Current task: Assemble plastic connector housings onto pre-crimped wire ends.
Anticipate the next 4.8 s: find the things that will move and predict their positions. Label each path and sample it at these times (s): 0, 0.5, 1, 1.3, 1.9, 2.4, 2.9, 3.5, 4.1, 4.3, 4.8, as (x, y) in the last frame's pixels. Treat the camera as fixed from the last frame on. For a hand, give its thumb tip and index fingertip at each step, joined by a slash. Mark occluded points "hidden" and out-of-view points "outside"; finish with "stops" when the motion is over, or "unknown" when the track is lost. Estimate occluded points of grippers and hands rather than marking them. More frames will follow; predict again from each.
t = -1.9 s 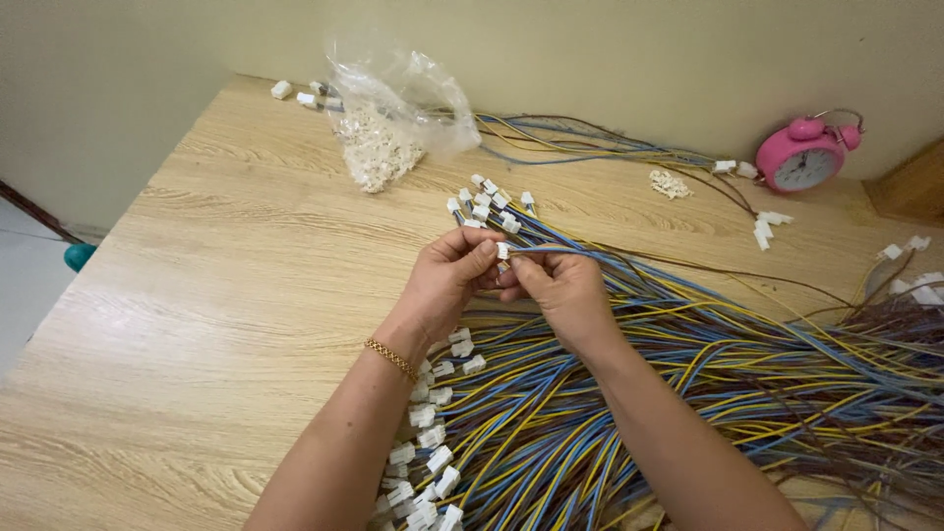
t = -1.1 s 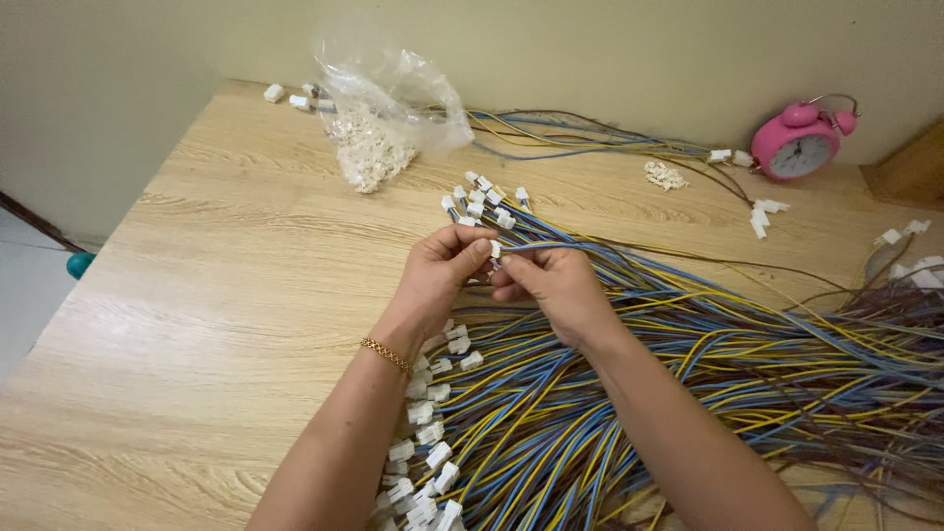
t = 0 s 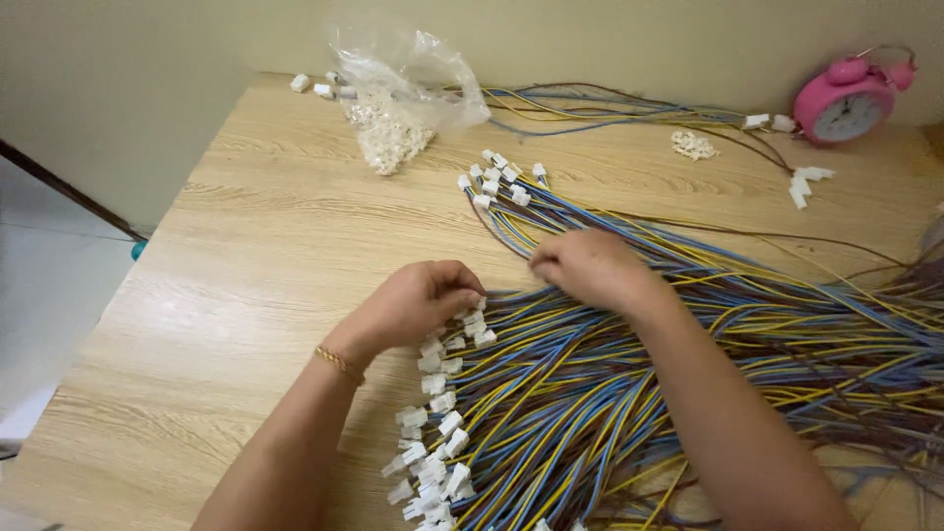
blue, yellow and brown wire harness with white connector: (493, 301) (494, 215) (487, 227) (497, 248) (499, 224) (493, 218) (494, 223) (495, 226) (504, 232) (501, 224) (498, 220)
left hand: (472, 299)/(475, 293) (489, 216)/(487, 201) (478, 225)/(487, 225) (481, 243)/(490, 237) (479, 216)/(495, 213) (479, 214)/(488, 203) (476, 217)/(485, 203) (477, 221)/(483, 204) (498, 233)/(500, 228) (491, 227)/(492, 221) (479, 218)/(484, 212)
right hand: (539, 270)/(533, 262) (612, 208)/(610, 201) (688, 163)/(705, 167) (685, 159)/(700, 170) (603, 159)/(595, 159) (515, 218)/(511, 205) (511, 232)/(510, 215) (509, 226)/(511, 212) (518, 225)/(518, 219) (519, 221)/(520, 208) (517, 226)/(502, 215)

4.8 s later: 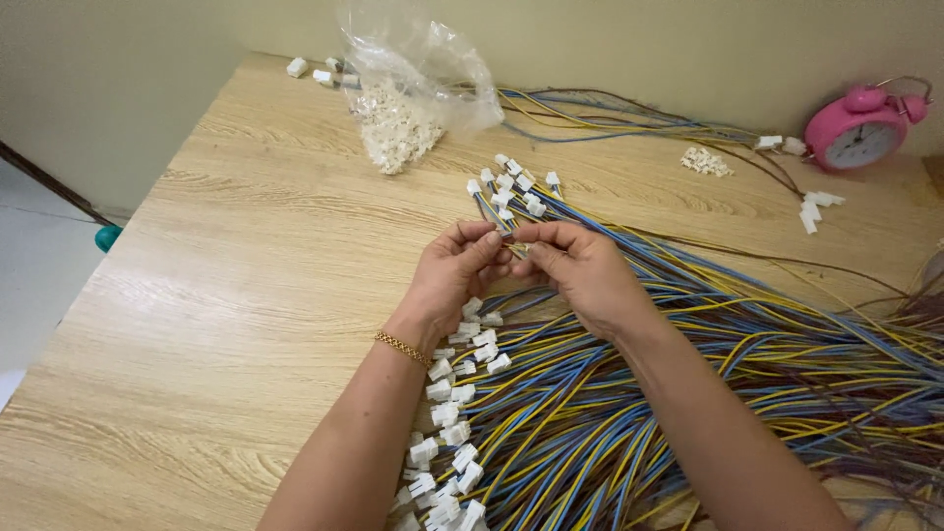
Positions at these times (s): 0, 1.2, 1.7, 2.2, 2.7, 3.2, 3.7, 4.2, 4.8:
left hand: (491, 236)/(495, 229) (492, 235)/(494, 228) (489, 231)/(496, 223) (499, 241)/(505, 229) (506, 242)/(511, 235) (505, 244)/(509, 235) (499, 241)/(504, 233) (511, 246)/(511, 242) (499, 240)/(507, 229)

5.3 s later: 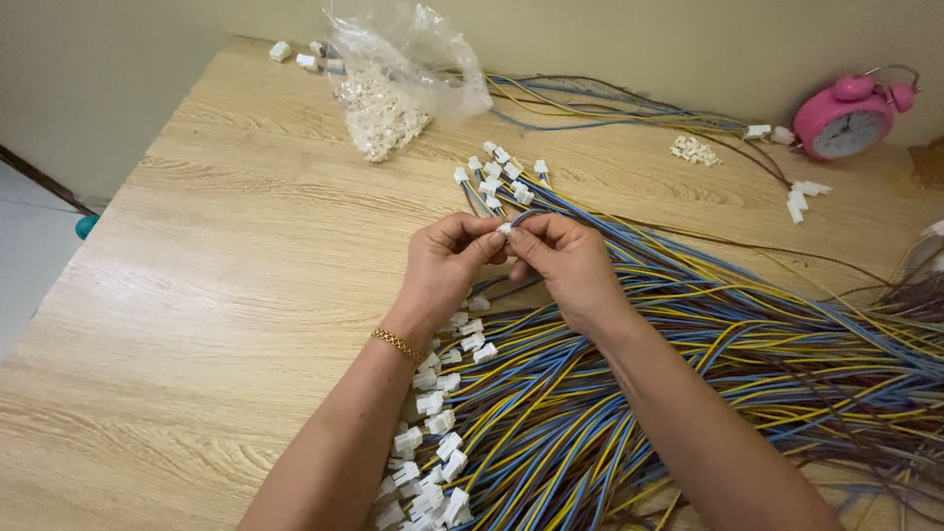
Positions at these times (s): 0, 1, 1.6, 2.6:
left hand: (496, 236)/(500, 229) (492, 235)/(498, 224) (485, 226)/(492, 224) (480, 220)/(486, 214)
right hand: (515, 234)/(507, 239) (507, 234)/(500, 232) (696, 161)/(694, 154) (563, 211)/(550, 209)

